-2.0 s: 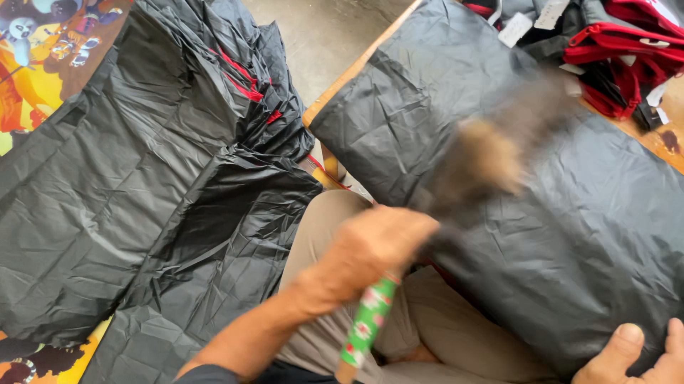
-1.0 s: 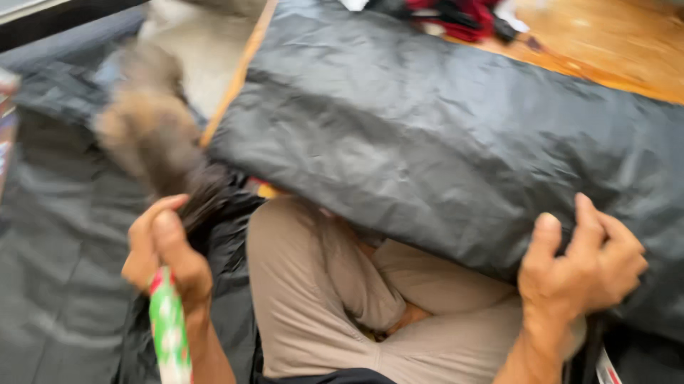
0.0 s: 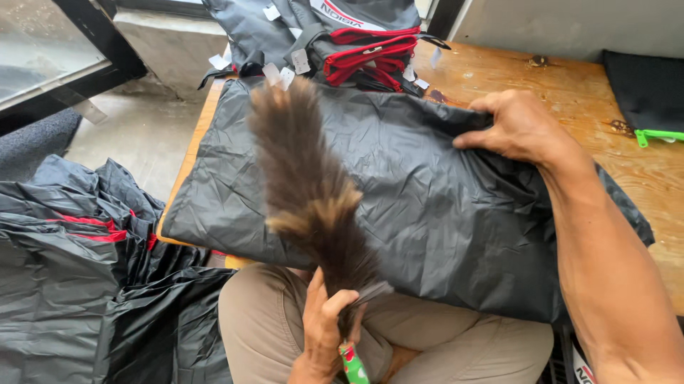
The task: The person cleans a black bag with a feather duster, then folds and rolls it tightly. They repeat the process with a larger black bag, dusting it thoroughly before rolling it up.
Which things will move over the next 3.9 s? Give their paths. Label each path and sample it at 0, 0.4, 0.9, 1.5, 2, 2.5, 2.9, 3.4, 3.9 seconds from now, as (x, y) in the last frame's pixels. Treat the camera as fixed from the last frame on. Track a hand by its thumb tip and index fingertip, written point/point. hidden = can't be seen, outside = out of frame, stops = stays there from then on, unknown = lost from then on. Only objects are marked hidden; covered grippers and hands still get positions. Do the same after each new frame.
brown feather duster with green handle: (317, 222) (256, 160) (126, 291) outside (493, 185) (453, 189) (586, 162) (468, 197) (508, 148)
large black bag with red accents: (401, 192) (427, 116) (404, 247) (403, 235) (403, 235) (406, 217) (405, 213) (410, 216) (407, 211)
left hand: (361, 307)/(349, 301) (309, 273)/(287, 264) (177, 366)/(178, 321) outside/(132, 367) (460, 293)/(509, 250) (449, 182)/(457, 148) (452, 177)/(454, 135) (447, 178)/(454, 138) (462, 259)/(439, 192)
right hand: (456, 149)/(483, 134) (592, 118)/(607, 116) outside outside/(396, 354) (489, 352)/(523, 286) (493, 304)/(487, 255) (583, 288)/(561, 247) (553, 292)/(526, 259) (530, 283)/(538, 235)

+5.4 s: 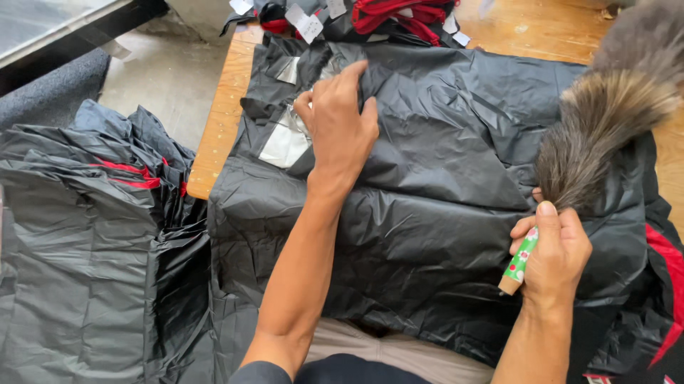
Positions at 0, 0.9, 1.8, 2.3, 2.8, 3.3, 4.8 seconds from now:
brown feather duster with green handle: (598, 123) (546, 152) (532, 65) (576, 71) (593, 139) (606, 138) (416, 118)
large black bag with red accents: (438, 197) (434, 202) (422, 201) (405, 195) (419, 185) (426, 185) (415, 201)
left hand: (366, 112)/(360, 69) (313, 337)/(302, 323) (270, 250)/(245, 243) (264, 259)/(261, 243) (239, 187)/(206, 153) (171, 140)/(167, 63) (359, 207)/(323, 189)
right hand: (547, 209)/(533, 222) (523, 259)/(545, 220) (437, 190)/(463, 165) (518, 100)/(518, 115) (632, 66)/(614, 73) (659, 58)/(648, 63) (440, 254)/(437, 234)

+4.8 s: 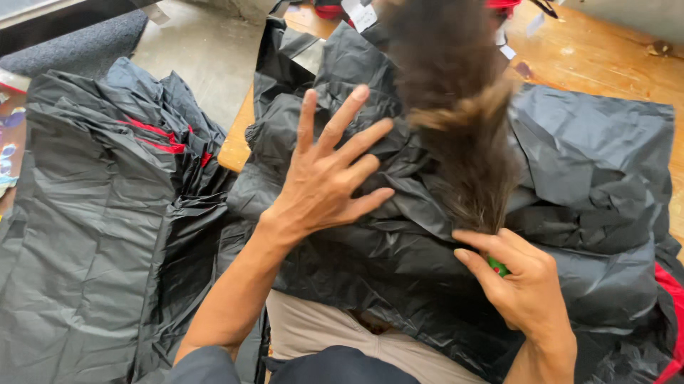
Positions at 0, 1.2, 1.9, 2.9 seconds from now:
brown feather duster with green handle: (462, 123) (556, 123) (575, 197) (637, 341)
large black bag with red accents: (454, 203) (451, 207) (453, 210) (447, 218)
left hand: (403, 200)/(367, 178) (426, 239)/(442, 184) (399, 229)/(408, 196) (266, 281)/(221, 248)
right hand: (466, 260)/(466, 239) (498, 281)/(570, 216) (556, 308)/(536, 272) (588, 363)/(565, 370)

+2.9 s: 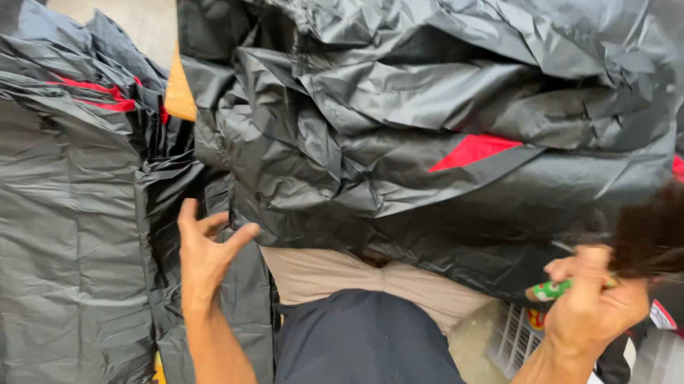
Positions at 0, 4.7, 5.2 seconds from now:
brown feather duster with green handle: (650, 235) outside (502, 52)
large black bag with red accents: (438, 133) (460, 38) (463, 27)
left hand: (251, 232)/(197, 205) (469, 125)/(479, 38) (455, 88)/(473, 55)
right hand: (595, 264)/(571, 274) outside (515, 190)/(518, 141)

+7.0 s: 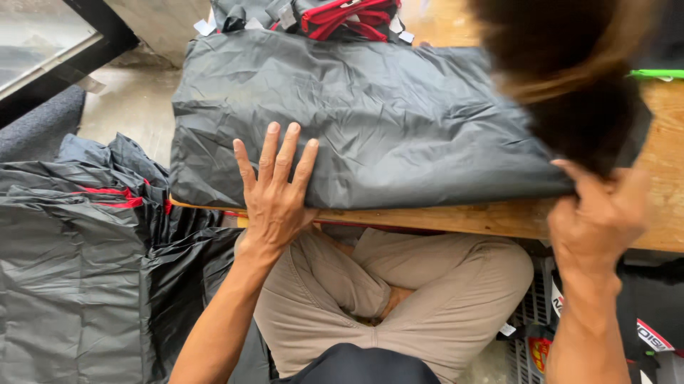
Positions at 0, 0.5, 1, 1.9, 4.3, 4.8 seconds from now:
brown feather duster with green handle: (572, 85) hidden hidden hidden (95, 192) (321, 159)
large black bag with red accents: (395, 123) (420, 184) (400, 149) (398, 150) hidden hidden
left hand: (318, 190)/(315, 150) (281, 131)/(268, 85) (398, 151)/(419, 90) (439, 195)/(435, 140) (156, 260)/(164, 232) (325, 216)/(327, 223)

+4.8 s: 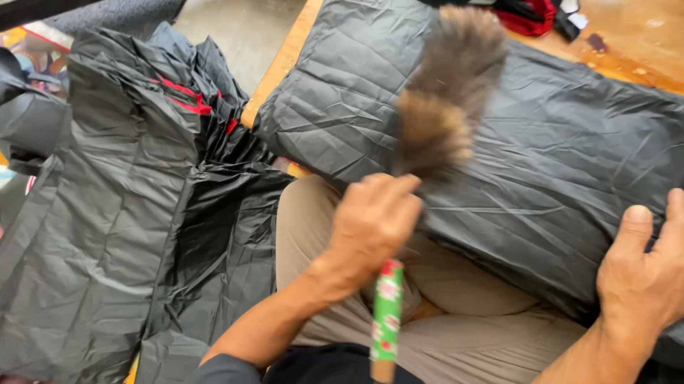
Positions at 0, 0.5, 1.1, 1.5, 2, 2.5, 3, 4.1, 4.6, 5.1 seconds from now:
brown feather duster with green handle: (433, 139) (333, 71) (480, 151) outside (630, 216) (468, 184) outside outside outside outside
large black bag with red accents: hidden (519, 160) (537, 165) (503, 148) (530, 166) (526, 173) (530, 162) (513, 144) (556, 148) (535, 159)
left hand: (410, 207)/(407, 215) (379, 183)/(386, 182) (453, 149)/(452, 124) (461, 148)/(459, 95) (459, 154)/(460, 100) (452, 160)/(460, 105) (464, 154)/(464, 104) (495, 234)/(522, 220) (468, 221)/(488, 210) (396, 185)/(431, 170)

